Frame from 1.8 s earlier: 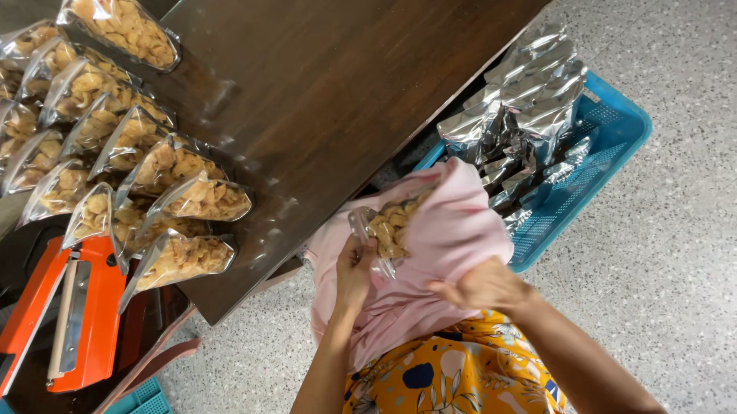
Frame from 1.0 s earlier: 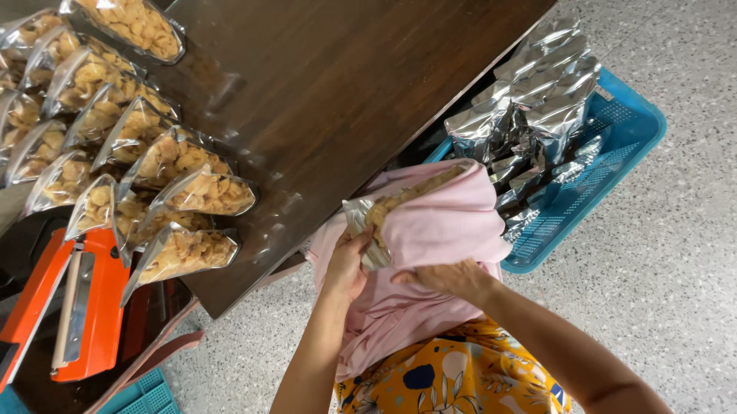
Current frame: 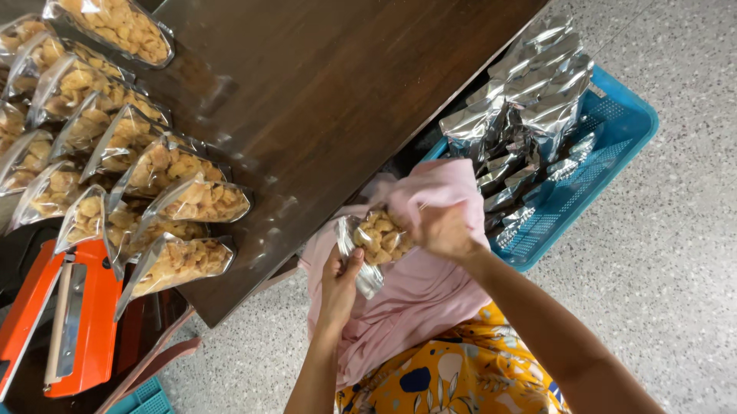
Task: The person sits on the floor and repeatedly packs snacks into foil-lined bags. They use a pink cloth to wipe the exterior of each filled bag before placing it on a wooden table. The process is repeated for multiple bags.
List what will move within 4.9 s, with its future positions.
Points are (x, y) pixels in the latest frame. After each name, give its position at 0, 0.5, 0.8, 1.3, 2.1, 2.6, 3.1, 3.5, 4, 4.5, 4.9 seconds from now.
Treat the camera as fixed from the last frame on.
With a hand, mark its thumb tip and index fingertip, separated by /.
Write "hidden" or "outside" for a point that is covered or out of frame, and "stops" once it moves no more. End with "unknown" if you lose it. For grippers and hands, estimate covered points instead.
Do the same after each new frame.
pink cloth: (409, 274) (463, 251) (412, 250) (413, 279) (414, 263) (412, 278) (431, 249) (411, 293) (413, 297) stops
foil-backed snack bag: (382, 239) (400, 241) (375, 266) (376, 245) (376, 258) (389, 261) (374, 293) (404, 275) (398, 263) (401, 263) (394, 262)
left hand: (361, 253)/(363, 243) (383, 269)/(379, 263) (376, 276)/(373, 274) (359, 253)/(359, 246) (374, 260)/(374, 260) (376, 281)/(376, 280) (382, 294)/(380, 294) (433, 229)/(441, 211) (407, 212)/(408, 207) (409, 212)/(411, 207) (400, 210)/(401, 209)
right hand: (407, 217)/(409, 213) (639, 223)/(602, 235) (388, 281)/(406, 270) (440, 250)/(433, 238) (417, 250)/(410, 228) (415, 222)/(420, 216) (535, 176)/(509, 192) (464, 271)/(461, 266) (421, 219)/(422, 211) (445, 234)/(450, 235) (426, 229)/(429, 227)

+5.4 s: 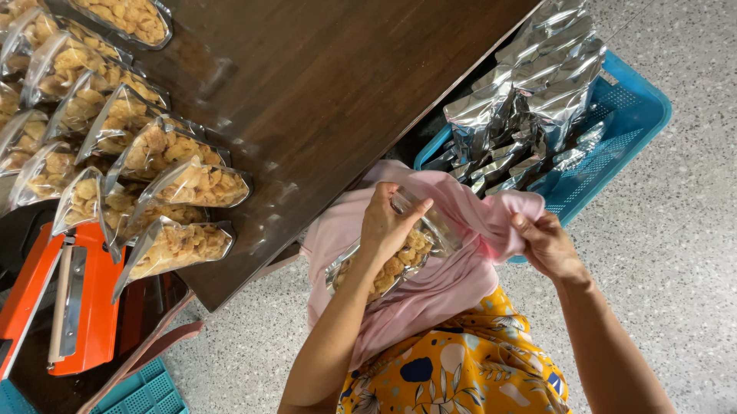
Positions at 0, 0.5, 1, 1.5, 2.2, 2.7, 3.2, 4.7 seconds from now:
pink cloth: (426, 276) (419, 283) (422, 283) (407, 289) (410, 292) (414, 291) (409, 254) (389, 262)
foil-backed snack bag: (394, 250) (392, 249) (395, 249) (387, 252) (399, 258) (397, 254) (353, 243) (121, 26)
foil-backed snack bag: (474, 115) (474, 115) (474, 115) (474, 115) (474, 115) (474, 115) (474, 115) (457, 109)
left hand: (432, 202)/(397, 186) (425, 210)/(403, 189) (428, 204)/(402, 187) (423, 213)/(408, 189) (411, 206)/(414, 201) (414, 199)/(412, 198) (350, 214)/(352, 217) (125, 39)/(120, 13)
right hand: (515, 220)/(498, 211) (447, 239)/(445, 220) (463, 227)/(462, 209) (429, 218)/(440, 199) (420, 213)/(418, 210) (457, 253)/(458, 245) (473, 203)/(479, 205) (480, 121)/(458, 103)

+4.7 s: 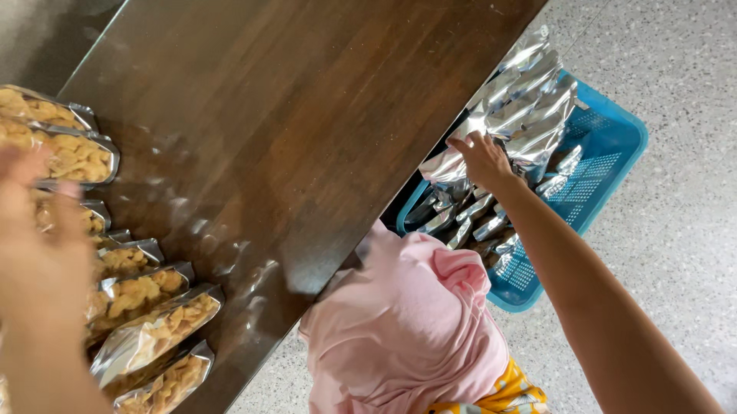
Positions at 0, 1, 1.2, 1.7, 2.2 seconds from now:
pink cloth: (401, 322) (401, 322) (401, 322) (429, 344) (477, 344)
foil-backed snack bag: (454, 164) (459, 347) (428, 337) (409, 341) (403, 344)
left hand: (60, 196)/(47, 170) (398, 340)/(388, 309) (368, 337)/(363, 311) (343, 343)/(334, 316) (344, 340)/(337, 313)
right hand: (475, 159)/(449, 141) (412, 368)/(399, 347) outside/(420, 403) (462, 249)/(469, 248) (661, 231)/(596, 227)

